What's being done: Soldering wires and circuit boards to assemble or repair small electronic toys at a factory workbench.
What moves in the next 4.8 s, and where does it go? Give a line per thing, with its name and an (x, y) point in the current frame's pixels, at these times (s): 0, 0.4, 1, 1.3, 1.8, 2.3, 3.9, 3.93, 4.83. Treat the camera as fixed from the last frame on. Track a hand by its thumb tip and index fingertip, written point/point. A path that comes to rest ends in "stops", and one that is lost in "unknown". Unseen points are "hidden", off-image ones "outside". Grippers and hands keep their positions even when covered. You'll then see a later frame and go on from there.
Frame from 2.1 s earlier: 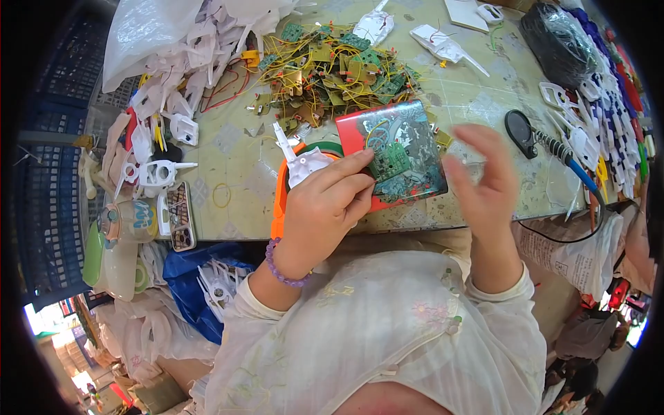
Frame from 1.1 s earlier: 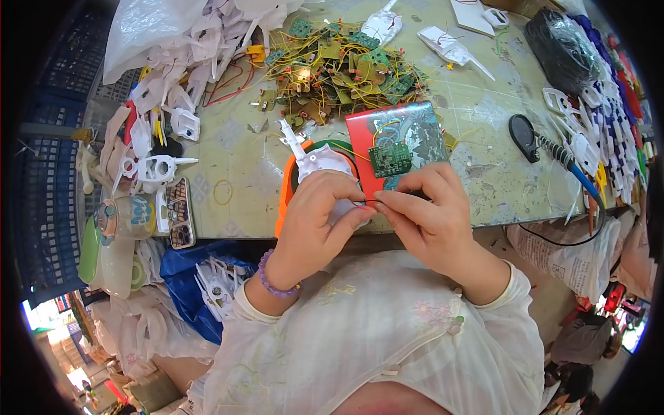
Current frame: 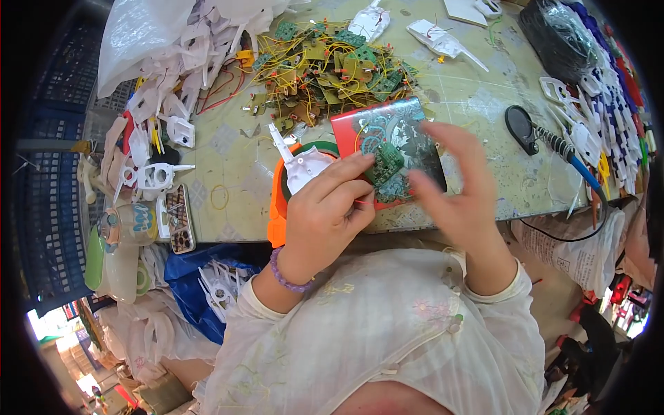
blue and black soldering iron: (565, 150) (568, 153) (613, 229) (493, 248) (468, 231) (467, 229) (371, 107) (368, 106) (383, 104)
right hand: (431, 168)/(440, 130) (587, 167)/(592, 168) (624, 250)/(623, 246) (529, 295)/(526, 258) (503, 271)/(501, 238) (503, 266)/(500, 237) (396, 162)/(386, 143) (395, 162)/(383, 141) (396, 164)/(389, 129)

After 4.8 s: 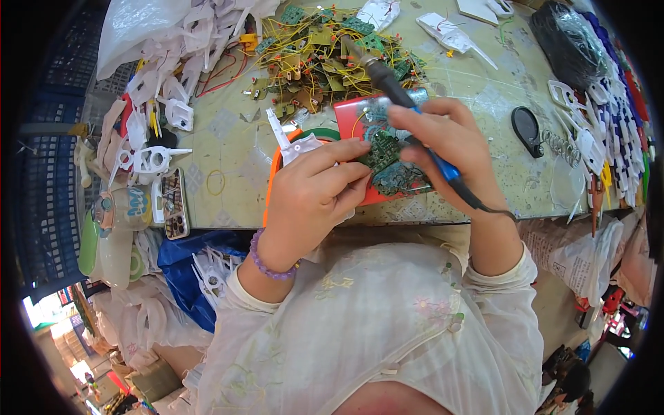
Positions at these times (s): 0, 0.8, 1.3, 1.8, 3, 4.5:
green circuit board with yellow wires: (381, 151) (382, 151) (383, 152) (384, 151) (384, 147) (298, 179)
blue and black soldering iron: (392, 88) (461, 216) (454, 213) (453, 218) (597, 173) (583, 164)
white walkie-talkie back shell: (303, 150) (303, 150) (303, 150) (303, 150) (303, 150) (329, 189)
left hand: (362, 178)/(362, 169) (361, 177)/(364, 171) (361, 177)/(364, 171) (362, 179)/(364, 171) (375, 177)/(372, 157) (298, 203)/(294, 145)
right hand: (401, 155)/(396, 118) (499, 266)/(497, 236) (495, 260)/(493, 232) (504, 259)/(491, 236) (603, 166)/(593, 168) (352, 173)/(333, 147)

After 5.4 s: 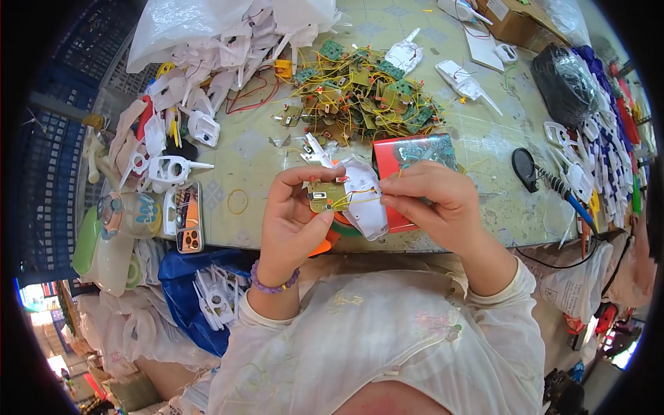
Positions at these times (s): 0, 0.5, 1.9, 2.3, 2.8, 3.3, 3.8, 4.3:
white walkie-talkie back shell: (363, 199) (358, 175) (348, 178) stops
white walkie-talkie front shell with speaker: (505, 53) (505, 53) hidden hidden (503, 57) (494, 39) (436, 194) (424, 188)
left hand: (329, 217)/(321, 171) (343, 204)/(351, 188) (355, 206)/(359, 194) (349, 206)/(351, 198) (350, 195)/(352, 184) (340, 196)/(344, 186) (341, 184)/(340, 166) (358, 198)/(360, 187)
right hand: (390, 208)/(384, 185) (371, 220)/(367, 197) (494, 54)/(506, 48) (495, 46)/(498, 39) (495, 69)/(505, 64) (492, 50)/(499, 45) (440, 200)/(442, 174) (414, 204)/(429, 184)

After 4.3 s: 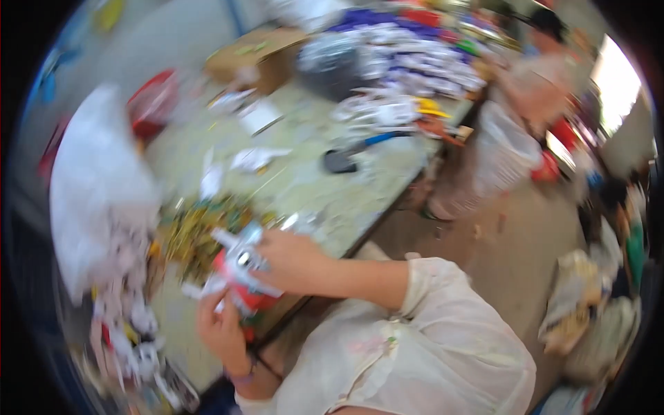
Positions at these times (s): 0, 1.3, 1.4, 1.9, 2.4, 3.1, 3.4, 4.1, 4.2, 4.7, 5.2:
blue and black soldering iron: (371, 140) (371, 140) (371, 140) (448, 123) (284, 244) (264, 249) (257, 248) (336, 205) (333, 207) (317, 215) (316, 213)
left hand: (225, 300)/(222, 293) (246, 296)/(241, 290) (245, 295)/(240, 288) (245, 285)/(240, 282) (245, 276)/(243, 276) (246, 277)/(244, 278) (247, 277)/(245, 277) (244, 284)/(240, 277) (244, 283)/(239, 277) (237, 293)/(229, 283) (234, 298)/(220, 289)
right hand: (255, 275)/(257, 255) (282, 244)/(283, 226) (340, 186)/(353, 170) (460, 122)/(463, 118) (328, 235)/(322, 220) (300, 246)/(294, 232) (290, 240)/(286, 230) (376, 185)/(366, 187) (374, 187)/(363, 190) (359, 196)/(347, 195) (355, 193)/(345, 193)

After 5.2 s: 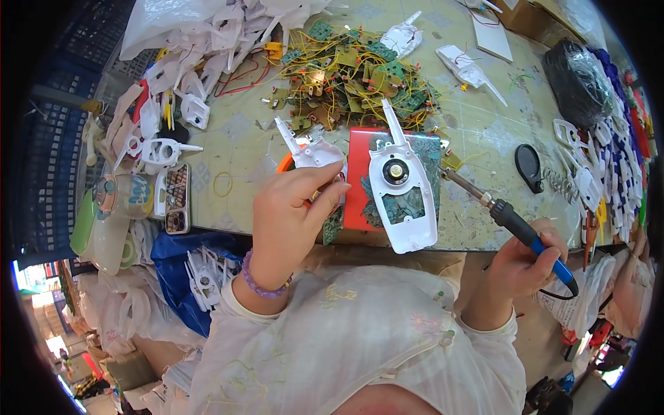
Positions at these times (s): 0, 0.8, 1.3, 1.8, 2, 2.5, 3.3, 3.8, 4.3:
blue and black soldering iron: (517, 225) (489, 235) (477, 230) (474, 227) (475, 227) (476, 225) (515, 233) (527, 238) (519, 241)
left hand: (342, 191)/(335, 166) (382, 192)/(378, 190) (380, 194)/(377, 192) (383, 193)/(380, 189) (382, 191)/(382, 186) (383, 191)/(381, 187) (380, 193)/(380, 181) (343, 207)/(348, 186) (378, 198)/(378, 190)
right hand: (553, 255)/(544, 237) (528, 289)/(525, 255) (517, 281)/(509, 249) (505, 276)/(507, 249) (505, 275)/(508, 250) (511, 277)/(510, 247) (559, 268)/(546, 246) (564, 265)/(552, 250) (561, 269)/(547, 251)

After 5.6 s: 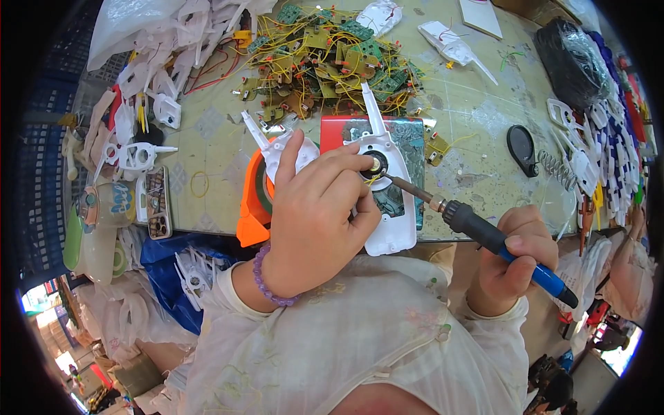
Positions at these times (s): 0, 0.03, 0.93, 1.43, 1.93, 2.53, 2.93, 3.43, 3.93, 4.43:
green circuit board with yellow wires: hidden hidden hidden hidden hidden hidden (319, 225) (293, 175) hidden hidden
blue and black soldering iron: (475, 227) (475, 228) (499, 226) (574, 255) (589, 201) (590, 205) (568, 189) stops
white walkie-talkie back shell: (284, 158) (284, 158) (284, 158) (284, 158) (284, 158) (284, 158) (284, 158) (292, 190) (270, 146) (218, 184)
white walkie-talkie front shell with speaker: (385, 188) (385, 188) (385, 189) (390, 187) (390, 194) (380, 194) (380, 194) (343, 166) (292, 176) (253, 190)
left hand: (357, 193)/(355, 198) (357, 193)/(355, 198) (359, 193)/(356, 198) (360, 189)/(358, 191) (364, 192)/(361, 192) (324, 189)/(328, 171) (309, 232)/(296, 220) (279, 181)/(272, 167) (275, 140)/(264, 115) (233, 173)/(229, 143)
right hand: (523, 271)/(514, 241) (524, 272)/(514, 241) (543, 267)/(534, 236) (591, 289)/(586, 280) (610, 209)/(606, 204) (613, 217)/(607, 212) (491, 225)/(506, 206) (354, 215)/(371, 208) (330, 240)/(304, 215) (329, 243)/(303, 226)

